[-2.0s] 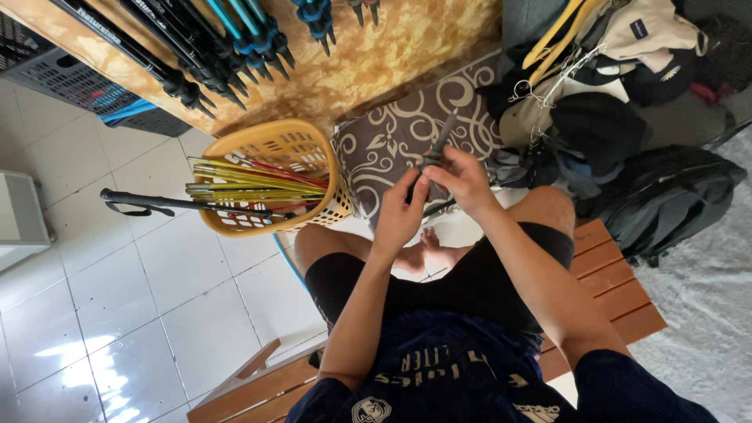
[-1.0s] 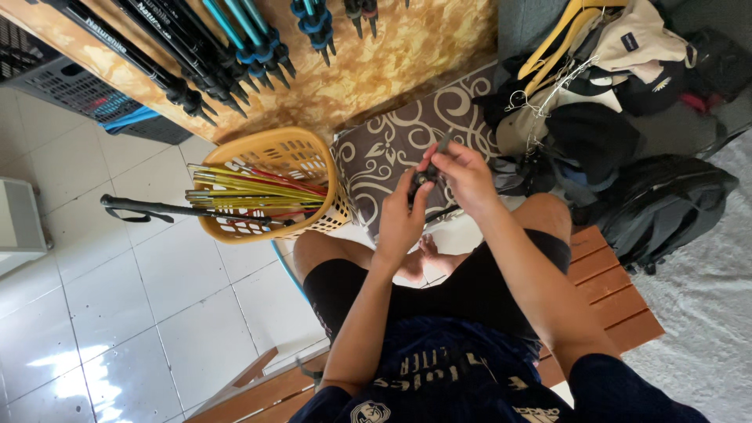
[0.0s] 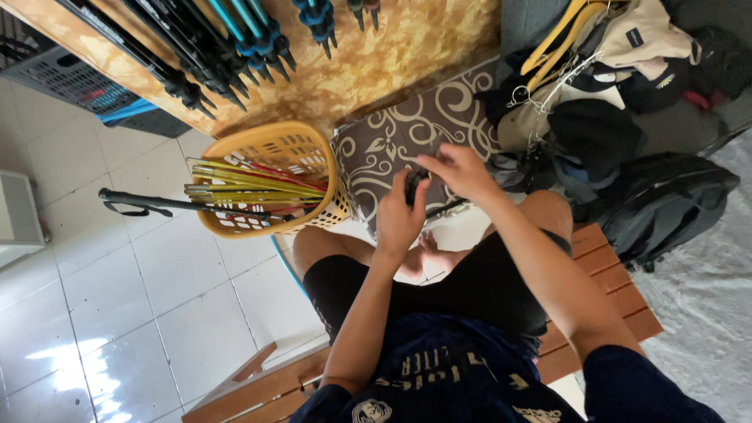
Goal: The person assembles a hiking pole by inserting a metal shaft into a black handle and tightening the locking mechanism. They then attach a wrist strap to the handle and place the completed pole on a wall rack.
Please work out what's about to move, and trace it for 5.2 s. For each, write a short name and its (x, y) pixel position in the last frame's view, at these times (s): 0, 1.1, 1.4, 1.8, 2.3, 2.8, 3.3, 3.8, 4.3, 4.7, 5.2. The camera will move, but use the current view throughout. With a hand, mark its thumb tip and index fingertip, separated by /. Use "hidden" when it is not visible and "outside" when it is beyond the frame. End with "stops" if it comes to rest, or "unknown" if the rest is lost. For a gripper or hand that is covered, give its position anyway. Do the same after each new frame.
black trekking pole with wrist strap: (412, 184) (414, 182) (410, 181) (413, 183) (410, 183) (411, 183) (450, 171) (485, 164) (477, 163) (464, 166) (438, 163)
left hand: (430, 184)/(414, 173) (416, 182)/(418, 172) (414, 181)/(412, 171) (417, 184)/(416, 173) (412, 183)/(415, 175) (414, 179)/(415, 171) (450, 168)/(452, 162) (489, 160)/(490, 155) (481, 155)/(483, 150) (473, 162)/(477, 151) (445, 156)/(449, 148)
right hand: (421, 161)/(438, 173) (425, 182)/(428, 189) (423, 182)/(429, 191) (427, 181)/(426, 193) (425, 178)/(429, 197) (425, 177)/(433, 196) (462, 170)/(468, 180) (496, 165)/(498, 174) (495, 161)/(493, 178) (480, 161)/(480, 171) (452, 159)/(458, 163)

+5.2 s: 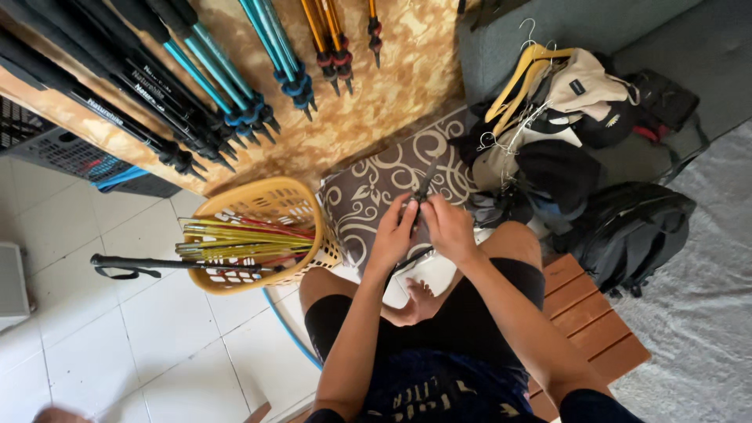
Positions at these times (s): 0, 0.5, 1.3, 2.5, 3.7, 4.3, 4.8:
black trekking pole with wrist strap: (410, 209) (422, 210) (424, 207) (435, 202) (408, 218) (378, 216) (374, 208)
left hand: (415, 203)/(419, 196) (429, 204)/(434, 199) (426, 204)/(430, 199) (443, 198)/(444, 190) (403, 210)/(413, 209) (371, 208)/(382, 216) (370, 203)/(381, 215)
right hand: (423, 205)/(429, 208) (434, 206)/(438, 210) (435, 201)/(444, 216) (450, 196)/(448, 216) (417, 220)/(420, 213) (386, 206)/(390, 220) (379, 203)/(388, 218)

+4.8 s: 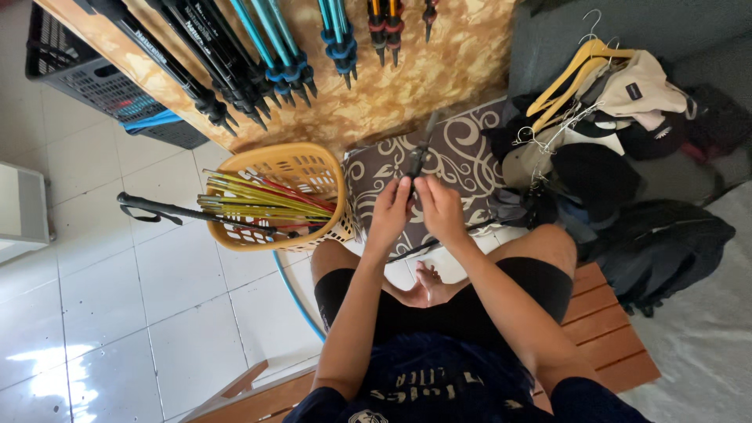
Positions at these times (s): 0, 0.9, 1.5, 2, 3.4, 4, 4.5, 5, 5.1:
black trekking pole with wrist strap: (409, 186) (383, 207) (361, 209) (364, 210) (361, 212) (369, 209) (362, 213) (361, 209) (356, 206)
left hand: (405, 180)/(413, 194) (376, 200)/(387, 200) (356, 202)/(368, 204) (357, 195)/(369, 202) (350, 194)/(365, 201) (361, 196)/(375, 202) (355, 202)/(362, 195) (366, 210)/(364, 208) (358, 208)/(363, 209)
right hand: (417, 181)/(422, 198) (384, 207)/(390, 207) (362, 204)/(371, 215) (366, 200)/(378, 212) (367, 195)/(374, 209) (378, 187)/(386, 207) (375, 186)/(379, 210) (361, 199)/(361, 193) (367, 194)/(363, 193)

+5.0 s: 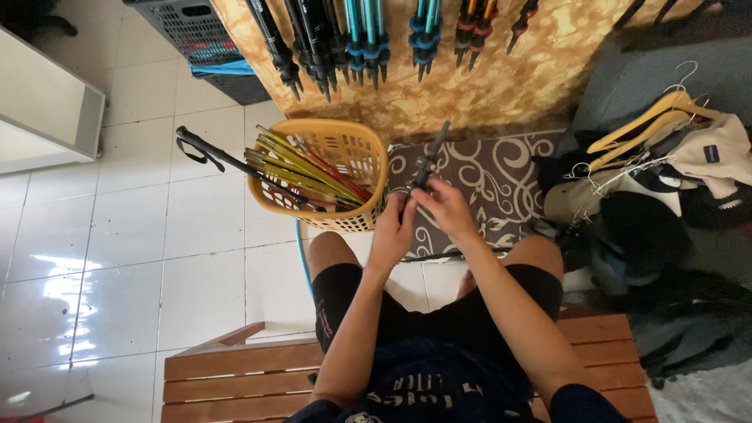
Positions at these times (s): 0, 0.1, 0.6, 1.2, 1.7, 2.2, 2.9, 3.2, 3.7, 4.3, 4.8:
black trekking pole with wrist strap: (409, 200) (405, 196) (405, 200) (414, 197) (414, 194) (421, 203) (423, 209) (429, 209) stops
left hand: (415, 201)/(413, 199) (408, 198)/(411, 200) (403, 189)/(412, 209) (419, 194)/(421, 203) (418, 195)/(419, 197) (417, 181)/(429, 216) (419, 187)/(433, 217) (424, 191)/(435, 220) (423, 189)/(435, 219) (425, 200)/(433, 223) (428, 202)/(433, 225)
right hand: (412, 190)/(413, 184) (418, 187)/(414, 185) (410, 196)/(415, 185) (427, 190)/(430, 193) (425, 192)/(431, 197) (439, 185)/(442, 178) (434, 197)/(430, 183) (433, 201)/(435, 191) (441, 196)/(434, 188) (455, 180)/(448, 160) (436, 187)/(445, 163)

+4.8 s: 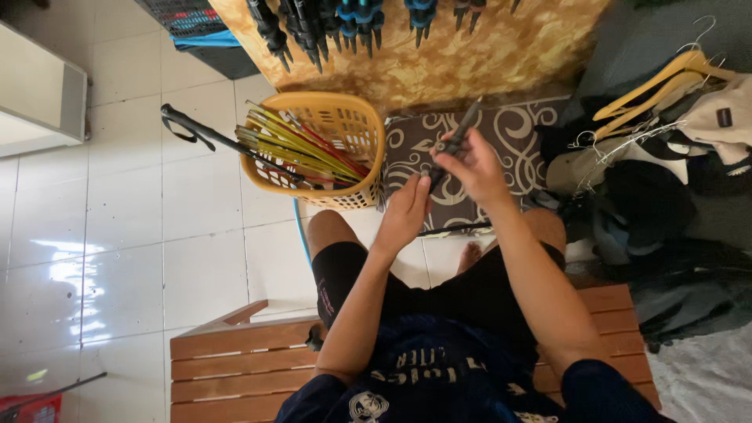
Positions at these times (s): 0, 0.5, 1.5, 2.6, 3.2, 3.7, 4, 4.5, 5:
black trekking pole with wrist strap: (430, 182) (413, 180) (358, 104) (374, 72) (386, 71) (389, 69) (401, 70) (387, 72) (386, 73)
left hand: (426, 177)/(431, 201) (416, 191)/(417, 189) (406, 171)/(395, 153) (393, 138)/(403, 114) (399, 141)/(396, 123) (390, 135)/(401, 118) (407, 144)/(408, 118) (412, 145)/(404, 121) (411, 150)/(411, 131)
right hand: (434, 160)/(443, 135) (425, 156)/(447, 122) (414, 166)/(409, 150) (405, 170)/(416, 154) (406, 171)/(406, 160) (417, 186)/(415, 163) (427, 184)/(420, 165) (414, 188)/(419, 162) (412, 187)/(428, 150)

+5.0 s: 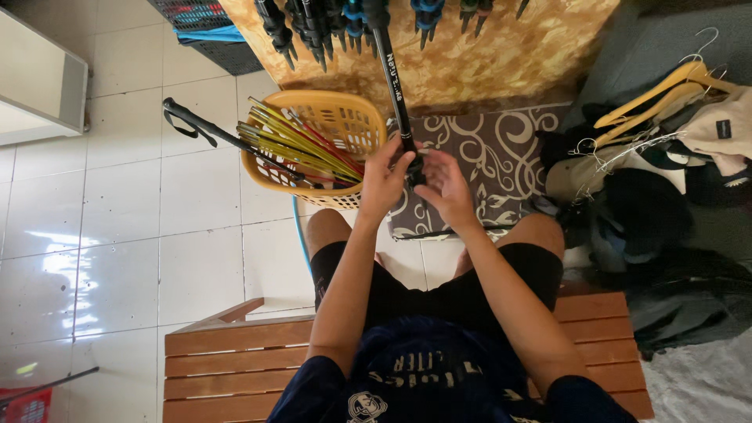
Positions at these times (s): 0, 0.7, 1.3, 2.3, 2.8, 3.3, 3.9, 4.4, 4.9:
black trekking pole with wrist strap: (391, 73) (411, 113) (415, 143) (410, 141) (410, 139) (422, 150) (412, 155) (427, 155) (428, 153)
left hand: (414, 150)/(415, 132) (410, 149)/(396, 118) (415, 139)/(406, 120) (423, 115)/(419, 95) (427, 106)/(431, 105) (400, 68)/(403, 65) (431, 56)/(429, 53) (430, 40)/(425, 26) (427, 45)/outside
right hand: (413, 188)/(431, 151) (411, 174)/(414, 149) (413, 108)/(424, 78) (401, 90)/(403, 73) (411, 86)/(414, 81) (417, 81)/(425, 76) (440, 55)/(435, 17) (430, 45)/(433, 31) (436, 70)/(439, 5)

